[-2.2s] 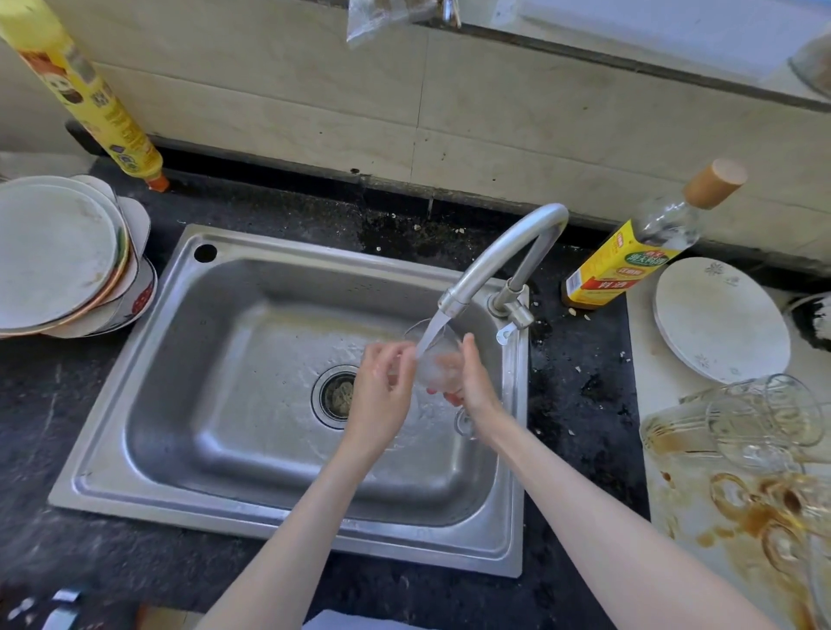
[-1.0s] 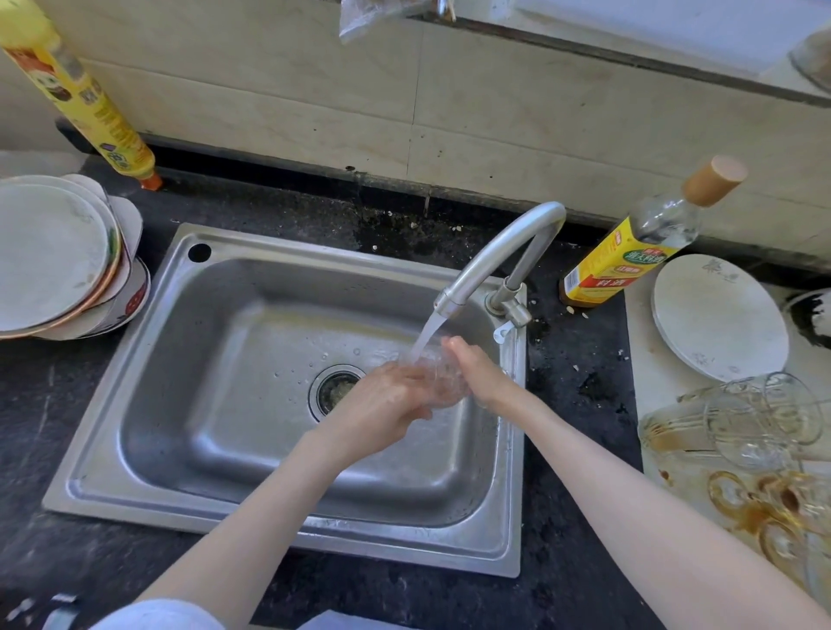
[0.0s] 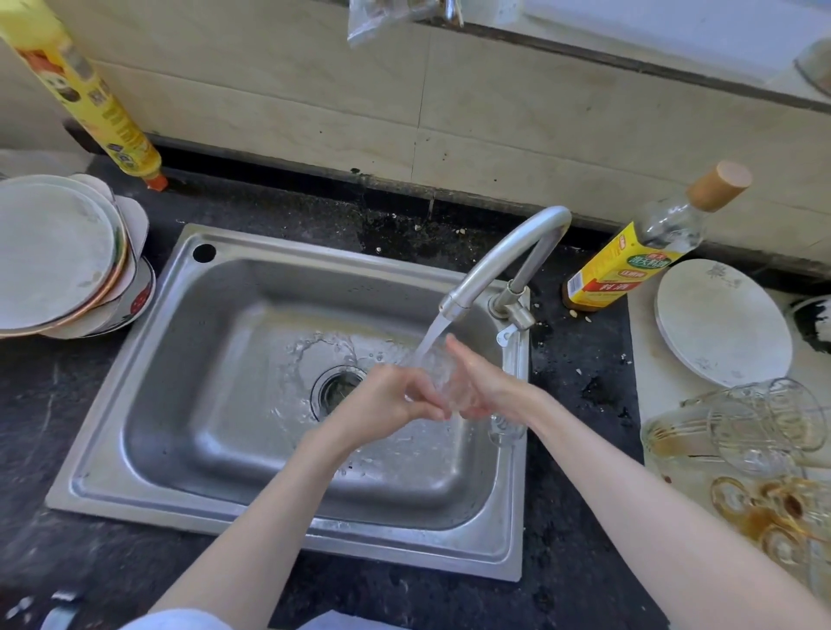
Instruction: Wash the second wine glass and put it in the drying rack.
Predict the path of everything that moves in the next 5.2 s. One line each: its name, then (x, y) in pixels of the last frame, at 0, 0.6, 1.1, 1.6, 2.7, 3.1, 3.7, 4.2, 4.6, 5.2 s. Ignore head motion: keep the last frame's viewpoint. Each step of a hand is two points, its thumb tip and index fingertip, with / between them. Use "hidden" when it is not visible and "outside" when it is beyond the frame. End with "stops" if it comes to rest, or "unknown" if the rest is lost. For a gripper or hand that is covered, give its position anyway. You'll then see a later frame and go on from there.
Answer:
clear wine glass: (449, 383) (443, 369) (444, 383) (434, 396) (393, 395) (405, 386) (397, 376) (394, 367) (404, 349) (434, 352)
left hand: (445, 411)/(445, 406) (443, 387)/(438, 381) (423, 411)/(438, 410) (412, 429)/(424, 425) (361, 380)/(367, 395) (369, 363)/(380, 391) (430, 372)/(400, 351) (411, 380)/(381, 334) (437, 372)/(390, 295) (462, 382)/(428, 317)
right hand: (443, 335)/(430, 370) (437, 324)/(424, 345) (446, 328)/(423, 364) (433, 348)/(430, 405) (439, 331)/(427, 356) (440, 350)/(416, 367) (427, 366)/(415, 363) (428, 358)/(422, 366) (432, 360)/(414, 368) (491, 346)/(484, 344)

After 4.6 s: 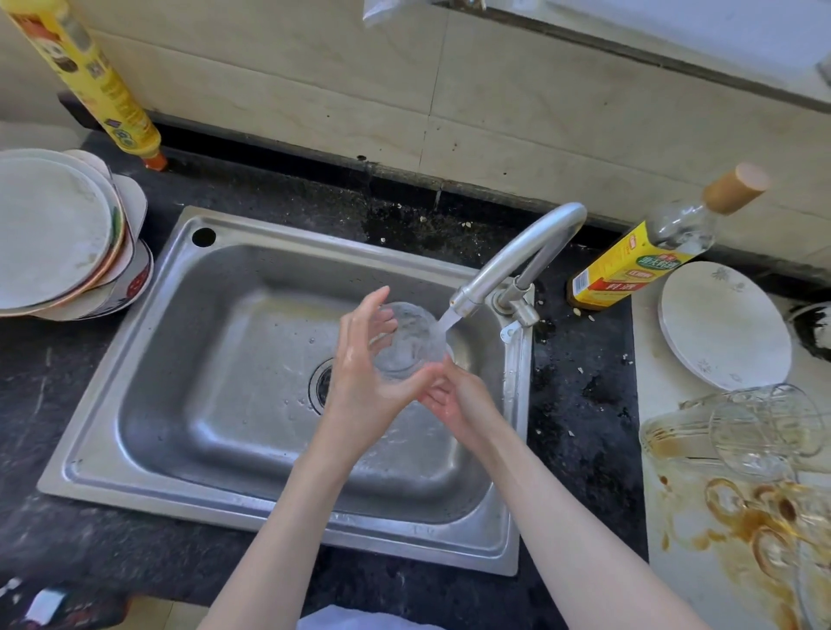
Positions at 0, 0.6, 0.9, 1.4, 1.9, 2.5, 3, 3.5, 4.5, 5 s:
clear wine glass: (409, 343) (439, 348) (435, 348) (446, 332) (408, 353) (439, 404) (496, 447) outside hidden hidden
metal faucet handle: (515, 326) (515, 326) (515, 326) (531, 312) stops
left hand: (444, 368)/(398, 288) (467, 379)/(434, 312) (465, 378)/(432, 312) (476, 360)/(447, 299) (423, 337)/(378, 330) (436, 448)/(419, 405) (442, 492)/(438, 400) outside unknown
right hand: (435, 355)/(416, 362) (495, 342)/(488, 340) (494, 340)/(490, 339) (560, 304)/(539, 303) (463, 392)/(441, 411) (485, 354)/(468, 366) (509, 443)/(494, 463) outside unknown

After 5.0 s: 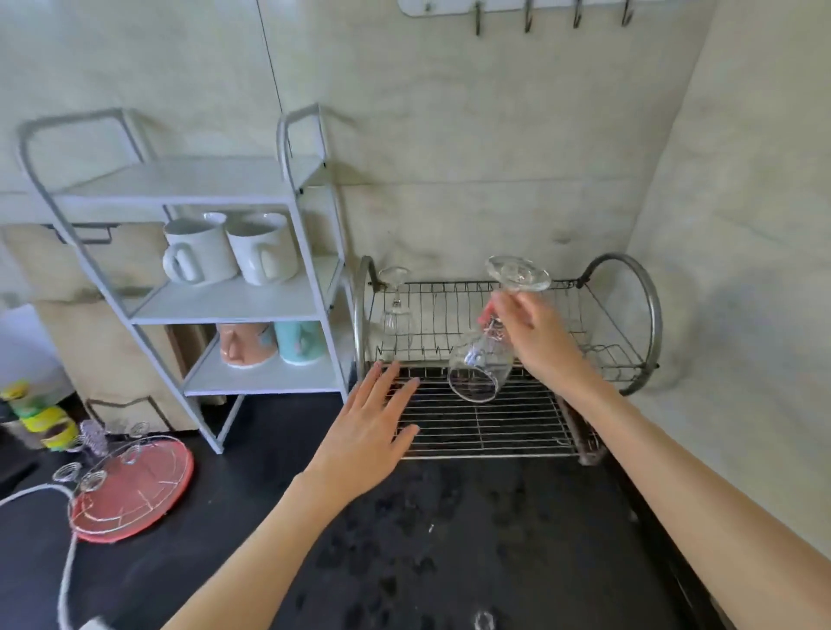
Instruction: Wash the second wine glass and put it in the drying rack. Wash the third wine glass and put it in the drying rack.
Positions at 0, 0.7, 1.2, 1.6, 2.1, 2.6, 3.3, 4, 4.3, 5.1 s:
clear wine glass: (490, 344) (440, 312) (441, 313) (440, 308) (440, 308) hidden hidden hidden hidden hidden
left hand: (421, 417)/(416, 367) (421, 416)/(423, 360) (426, 394)/(428, 345) (429, 396)/(421, 349) outside outside unknown
right hand: (489, 294)/(480, 316) (430, 276)/(428, 291) (432, 288)/(432, 293) (441, 331)/(451, 297) outside outside outside outside outside unknown

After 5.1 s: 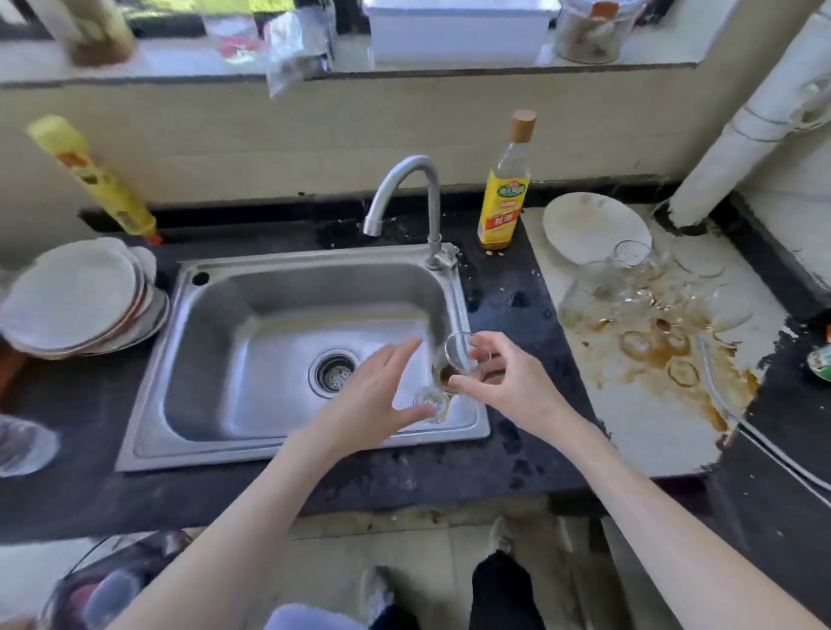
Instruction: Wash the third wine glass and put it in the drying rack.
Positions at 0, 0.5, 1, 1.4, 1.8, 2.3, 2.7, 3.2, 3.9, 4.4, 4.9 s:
wine glass with brown stains: (451, 370) (377, 346) (368, 357) (374, 347) (377, 329) (347, 323) (351, 335) (343, 316) (377, 336) (377, 343) (385, 367)
left hand: (437, 405)/(421, 330) (391, 334)/(372, 318) (376, 327)/(374, 346) (379, 314)/(381, 335) (378, 298)/(383, 315) (342, 291)/(353, 309) (342, 303)/(354, 323) (343, 289)/(353, 305) (390, 336)/(369, 316) (389, 338)/(372, 328) (371, 346)/(373, 369)
right hand: (447, 379)/(463, 339) (400, 298)/(406, 289) (449, 256)/(453, 247) (440, 276)/(440, 269) (437, 282)/(437, 277) (390, 309)/(379, 311) (394, 311)/(384, 313) (368, 314)/(359, 317) (394, 322)/(387, 313) (388, 325)/(381, 316) (390, 341)/(384, 356)

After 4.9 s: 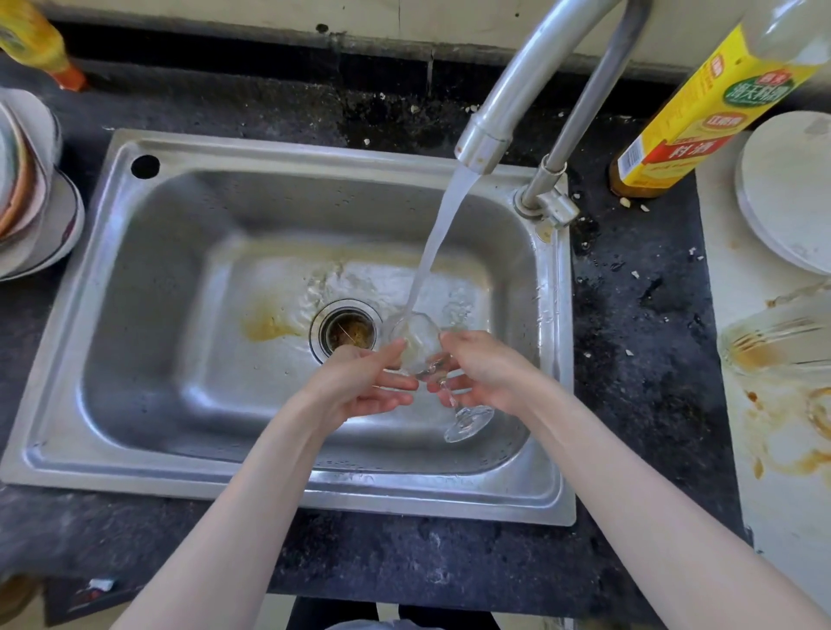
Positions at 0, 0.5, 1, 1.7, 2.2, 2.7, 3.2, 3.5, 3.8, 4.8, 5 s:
wine glass with brown stains: (421, 353) (430, 329) (418, 312) (412, 351) (432, 309) (427, 312) (423, 310) (426, 320) (429, 313) (429, 331) (427, 327)
left hand: (409, 338)/(406, 368) (417, 333)/(407, 305) (427, 311)/(412, 277) (398, 313)/(411, 348) (406, 303)/(402, 259) (419, 342)/(427, 336) (437, 332)/(410, 323) (411, 351)/(425, 351) (416, 364)/(440, 356) (415, 354)/(426, 359) (430, 351)/(437, 352)
right hand: (439, 333)/(427, 357) (452, 295)/(414, 322) (442, 280)/(415, 301) (412, 336)/(404, 358) (460, 270)/(414, 301) (441, 263)/(415, 311) (433, 277)/(418, 314) (437, 261)/(408, 327) (433, 256)/(403, 313) (437, 276)/(394, 327) (441, 277)/(410, 322)

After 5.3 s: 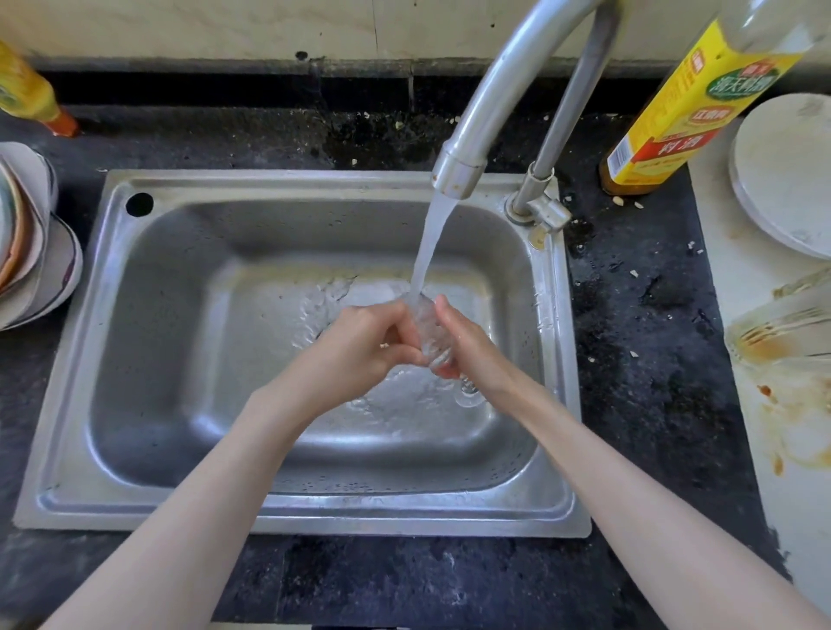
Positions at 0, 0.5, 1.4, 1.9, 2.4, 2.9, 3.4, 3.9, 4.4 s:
wine glass with brown stains: (428, 338) (425, 330) (388, 308) (387, 308) (392, 303) (401, 302) (400, 317) (413, 325) (411, 342)
left hand: (421, 354)/(417, 353) (427, 362)/(445, 356) (375, 251)/(352, 294) (387, 251)/(404, 273) (422, 284)/(417, 288) (430, 281)/(402, 272) (362, 258)/(394, 268) (393, 302)/(387, 322) (385, 316)/(392, 344)
right hand: (434, 293)/(404, 336) (442, 283)/(405, 334) (380, 306)/(360, 318) (398, 321)/(400, 353) (399, 325)/(403, 363) (391, 328)/(404, 318) (414, 283)/(382, 327) (426, 263)/(378, 315) (414, 279)/(402, 344)

